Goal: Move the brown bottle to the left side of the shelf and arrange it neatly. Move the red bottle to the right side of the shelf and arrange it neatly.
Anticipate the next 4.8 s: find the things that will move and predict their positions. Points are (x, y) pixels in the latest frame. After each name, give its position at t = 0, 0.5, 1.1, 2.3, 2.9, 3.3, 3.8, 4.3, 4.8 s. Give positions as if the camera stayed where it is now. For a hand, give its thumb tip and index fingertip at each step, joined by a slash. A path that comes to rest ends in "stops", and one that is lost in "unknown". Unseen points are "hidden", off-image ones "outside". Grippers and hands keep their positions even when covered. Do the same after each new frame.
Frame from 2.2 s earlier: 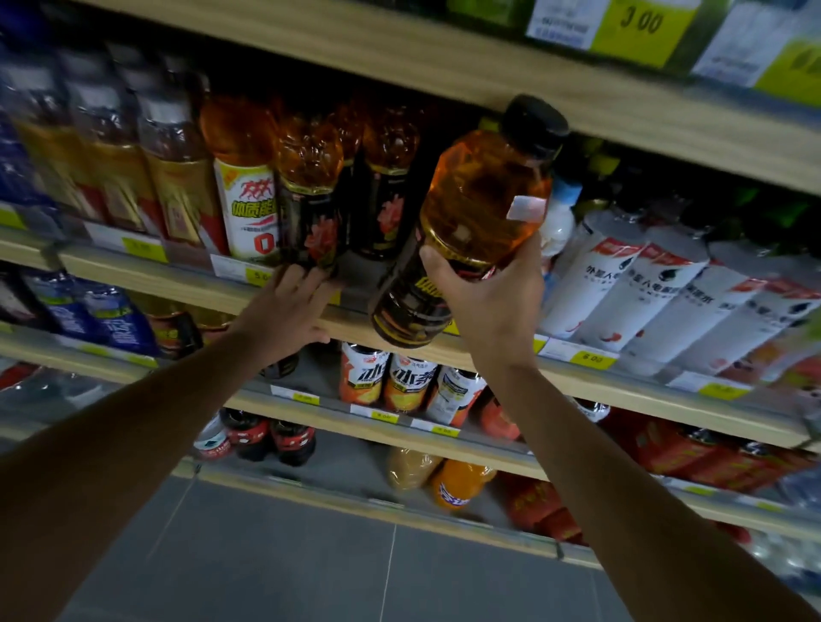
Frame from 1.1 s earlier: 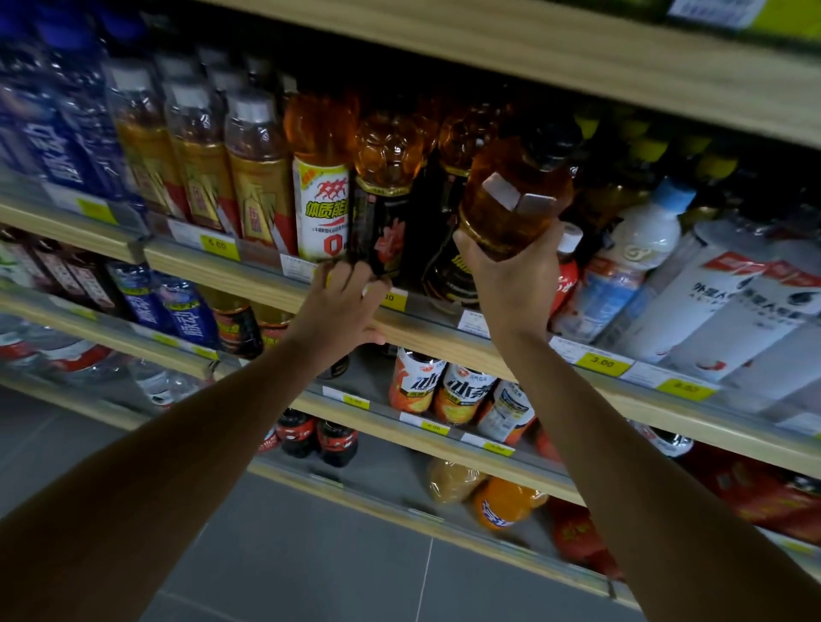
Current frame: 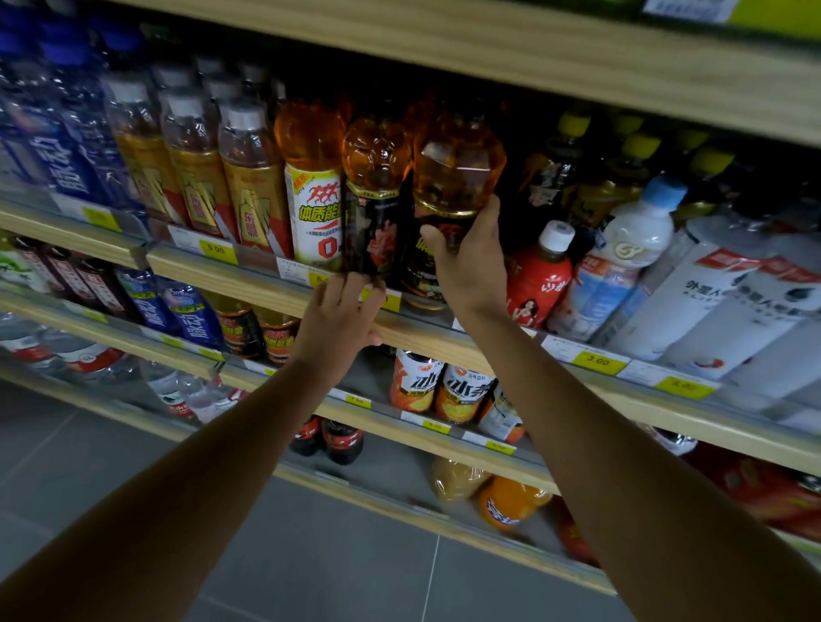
small red juice bottle with white cap: (536, 278) (536, 278) (546, 278) outside outside outside outside outside outside
left hand: (370, 354)/(362, 294) (502, 341)/(481, 289) (560, 292)/(514, 240) outside outside outside outside outside outside
right hand: (426, 223)/(483, 187) (571, 398)/(593, 367) (604, 387)/(622, 390) outside outside outside outside outside outside

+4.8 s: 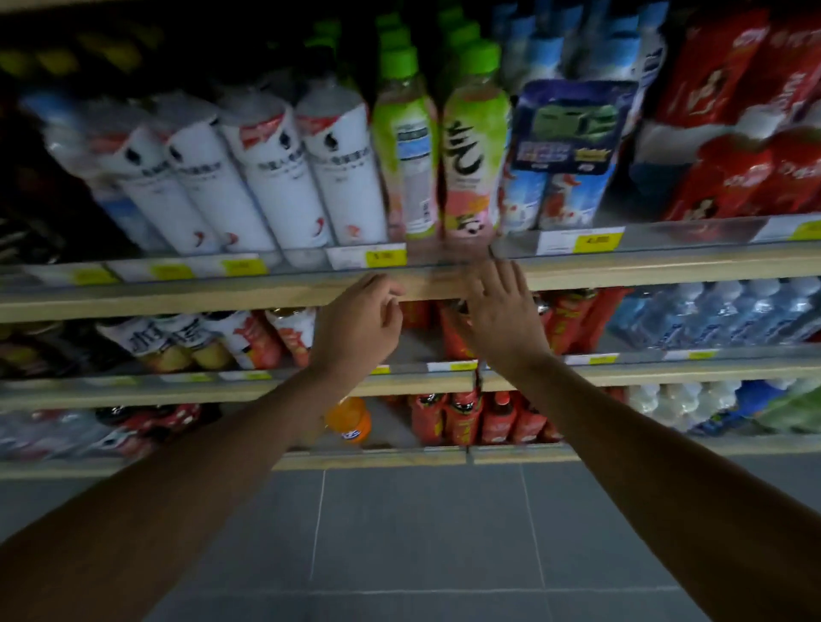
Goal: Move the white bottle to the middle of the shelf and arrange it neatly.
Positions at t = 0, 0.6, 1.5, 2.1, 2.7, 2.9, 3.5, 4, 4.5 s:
white drink bottle with blue cap: (100, 180) (100, 180) (108, 174) (32, 175) (197, 229) (344, 228) (656, 169) (689, 125) (694, 118)
left hand: (390, 300)/(401, 292) (96, 290)/(98, 274) (142, 203)/(116, 171) (84, 205)/(30, 167) (241, 265)/(194, 213) (386, 268)/(337, 216) (684, 217)/(622, 170) (723, 175)/(652, 128) (715, 162)/(660, 117)
right hand: (452, 309)/(472, 272) (208, 320)/(228, 285) (218, 297)/(237, 285) (214, 298)/(235, 286) (366, 314)/(385, 257) (481, 305)/(502, 250) (643, 278)/(656, 266) stops

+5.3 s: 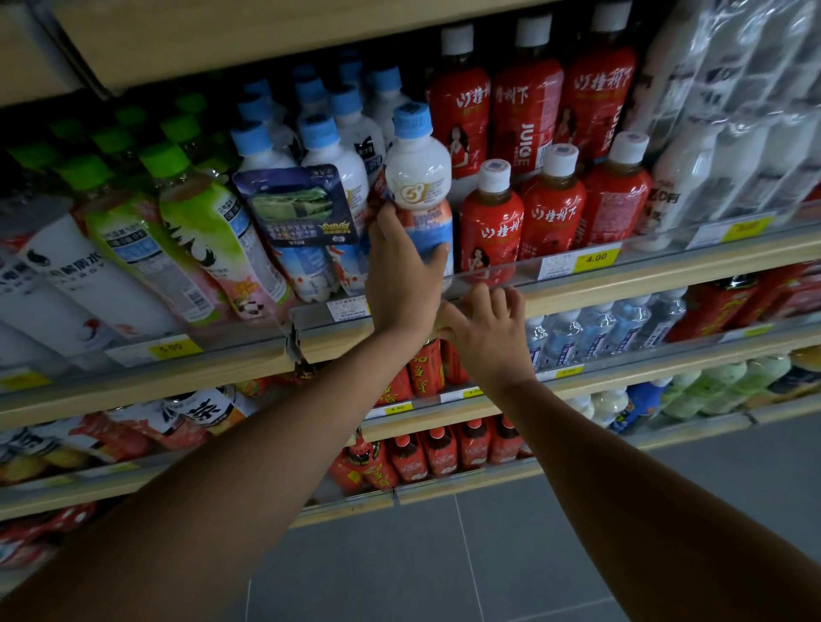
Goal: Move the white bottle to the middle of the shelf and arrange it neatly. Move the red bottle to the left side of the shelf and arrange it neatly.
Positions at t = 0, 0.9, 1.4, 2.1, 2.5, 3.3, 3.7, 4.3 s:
white drink bottle with blue cap: (419, 199) (411, 199) (417, 225) stops
left hand: (442, 236)/(395, 202) (432, 249)/(386, 222) (428, 276)/(400, 247) (438, 421)/(425, 365) (572, 424)/(555, 379) (655, 392)/(640, 348) (650, 383)/(640, 346) (654, 385)/(648, 344)
right hand: (451, 322)/(457, 307) (449, 322)/(454, 302) (453, 323)/(455, 304) (473, 389)/(469, 337) (627, 404)/(635, 370) (712, 357)/(723, 340) (696, 350)/(713, 340) (688, 312)/(760, 283)

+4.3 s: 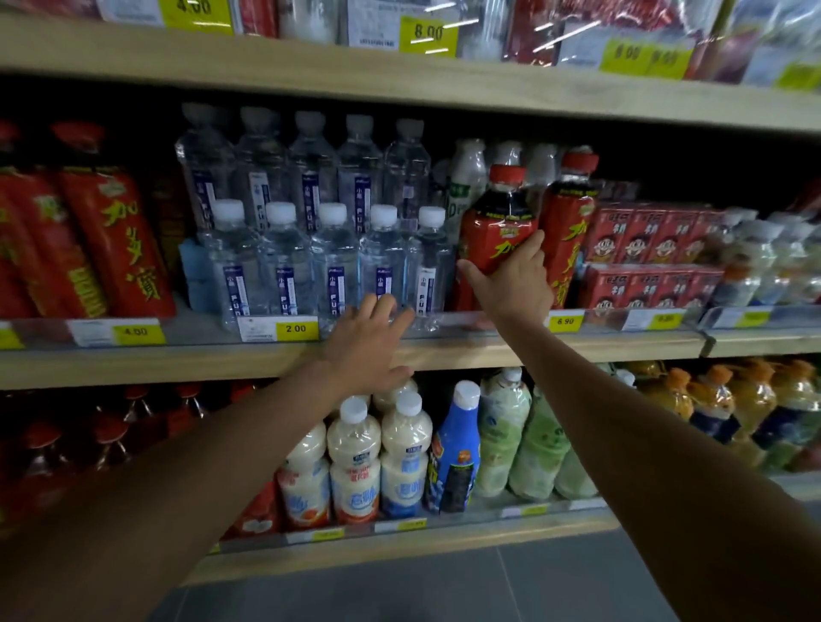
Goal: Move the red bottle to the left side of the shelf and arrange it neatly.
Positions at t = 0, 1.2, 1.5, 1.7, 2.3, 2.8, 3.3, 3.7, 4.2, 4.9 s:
wide red herbal tea bottle with red cap: (494, 246) (472, 254) (401, 286) (293, 292) outside outside outside outside outside outside
left hand: (415, 364)/(412, 302) (349, 349)/(358, 299) (228, 358)/(237, 302) (115, 373)/(121, 301) outside outside outside outside outside outside
right hand: (459, 259)/(543, 231) (429, 275)/(505, 230) (359, 303)/(432, 261) (247, 312)/(332, 259) outside outside outside outside outside outside

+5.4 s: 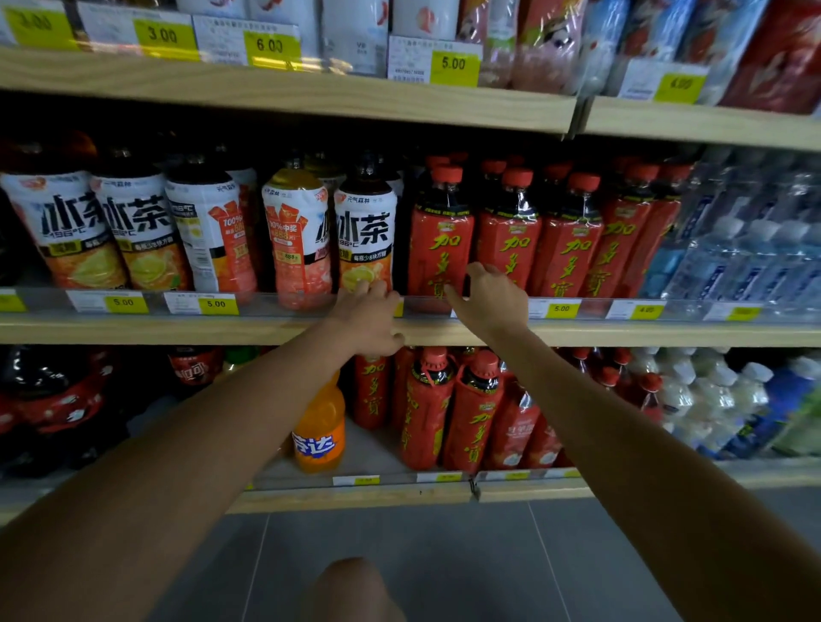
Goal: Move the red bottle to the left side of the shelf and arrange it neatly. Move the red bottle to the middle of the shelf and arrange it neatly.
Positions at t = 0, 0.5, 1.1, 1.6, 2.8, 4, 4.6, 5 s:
slim red herbal tea bottle with red cap: outside outside outside outside outside outside (764, 227) (701, 223)
left hand: (403, 335)/(397, 289) (467, 366)/(456, 319) (639, 383)/(628, 344) (798, 339)/(796, 295) outside (720, 349)/(708, 294) (593, 346)/(584, 288) (584, 344)/(581, 291)
right hand: (448, 282)/(470, 274) (523, 356)/(531, 341) (679, 370)/(684, 365) outside outside outside (772, 258)/(782, 241) (696, 251)/(716, 231)

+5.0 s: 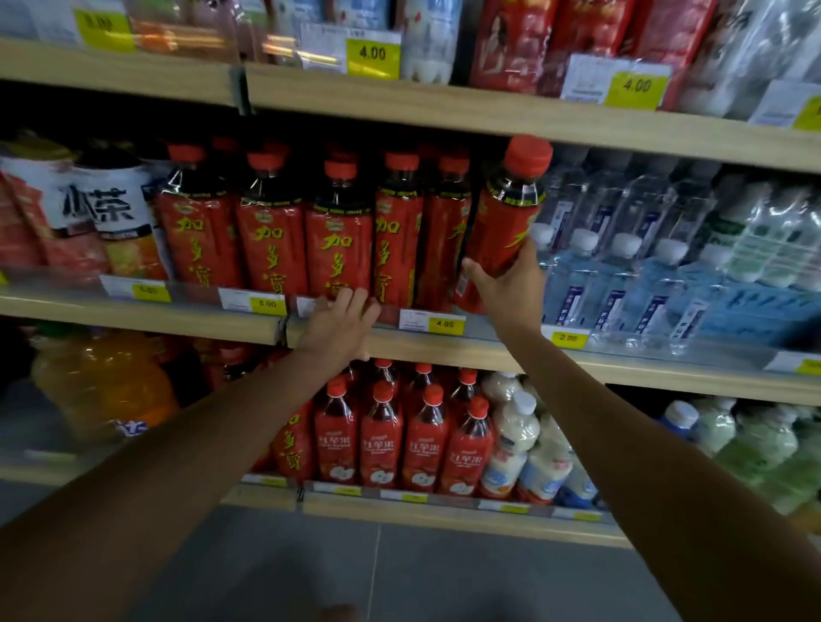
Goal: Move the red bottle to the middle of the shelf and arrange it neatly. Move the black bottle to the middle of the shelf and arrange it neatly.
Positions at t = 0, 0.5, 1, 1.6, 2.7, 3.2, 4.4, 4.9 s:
slim red herbal tea bottle with red cap: (500, 228) (483, 241) (488, 238) (487, 240) (488, 251) stops
left hand: (369, 355)/(370, 295) (368, 357)/(368, 299) (367, 354)/(365, 298) (367, 353)/(365, 297) (365, 356)/(366, 299) (385, 465)/(368, 414) outside unknown
right hand: (465, 258)/(503, 237) (454, 273)/(496, 267) (465, 282)/(501, 271) (471, 290)/(498, 282) (466, 327)/(488, 298) (434, 445)/(439, 417) outside unknown

